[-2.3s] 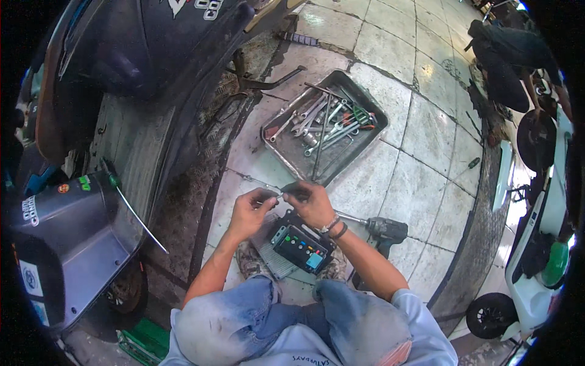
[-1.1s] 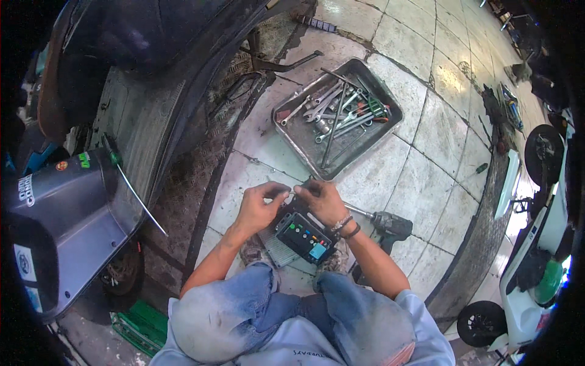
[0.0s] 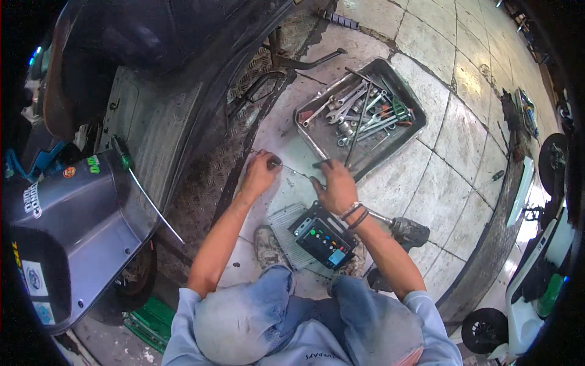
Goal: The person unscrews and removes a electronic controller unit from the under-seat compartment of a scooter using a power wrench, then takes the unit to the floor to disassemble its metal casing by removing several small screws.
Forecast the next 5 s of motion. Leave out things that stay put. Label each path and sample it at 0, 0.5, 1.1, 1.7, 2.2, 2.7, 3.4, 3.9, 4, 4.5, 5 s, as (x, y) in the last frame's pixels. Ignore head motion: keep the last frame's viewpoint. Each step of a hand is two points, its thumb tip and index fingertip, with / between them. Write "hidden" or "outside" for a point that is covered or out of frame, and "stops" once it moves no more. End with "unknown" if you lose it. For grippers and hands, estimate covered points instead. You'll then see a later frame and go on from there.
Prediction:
small silver screw: hidden (301, 175) (306, 177) (306, 182) (307, 189) (308, 186) (311, 185) (313, 195) (313, 197) (313, 190) hidden
left hand: (281, 165)/(277, 158) (299, 175)/(298, 170) (301, 176)/(300, 171) (301, 183)/(300, 179) (303, 186)/(302, 184) (304, 188)/(300, 179) (306, 189)/(300, 177) (311, 197)/(308, 186) (312, 197)/(309, 186) (310, 192)/(306, 175) (298, 178)/(291, 166)
right hand: (315, 178)/(320, 165) (305, 173)/(307, 173) (313, 178)/(314, 172) (315, 190)/(314, 182) (313, 192)/(315, 186) (312, 191)/(316, 187) (318, 190)/(319, 184) (319, 185)/(325, 199) (320, 184)/(326, 202) (324, 183)/(324, 189) (318, 189)/(322, 192)

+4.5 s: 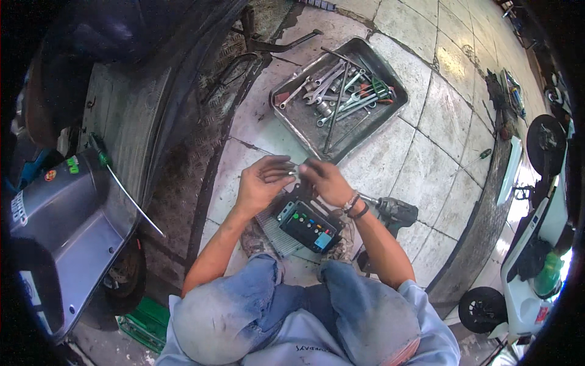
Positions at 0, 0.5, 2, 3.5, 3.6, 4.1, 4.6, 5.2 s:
small silver screw with washer: hidden hidden (288, 161) (287, 163) (287, 163) (289, 167) (289, 167) (311, 156)
left hand: (290, 174)/(285, 157) (278, 162)/(270, 149) (281, 159)/(282, 152) (279, 162)/(282, 153) (279, 163)/(281, 153) (281, 168)/(283, 159) (282, 172)/(285, 157) (287, 173)/(286, 148)
right hand: (303, 163)/(305, 171) (299, 171)/(303, 174) (292, 166)/(297, 161) (294, 170)/(300, 165) (294, 169)/(300, 166) (296, 167)/(299, 170) (295, 172)/(298, 171) (312, 156)/(312, 156)

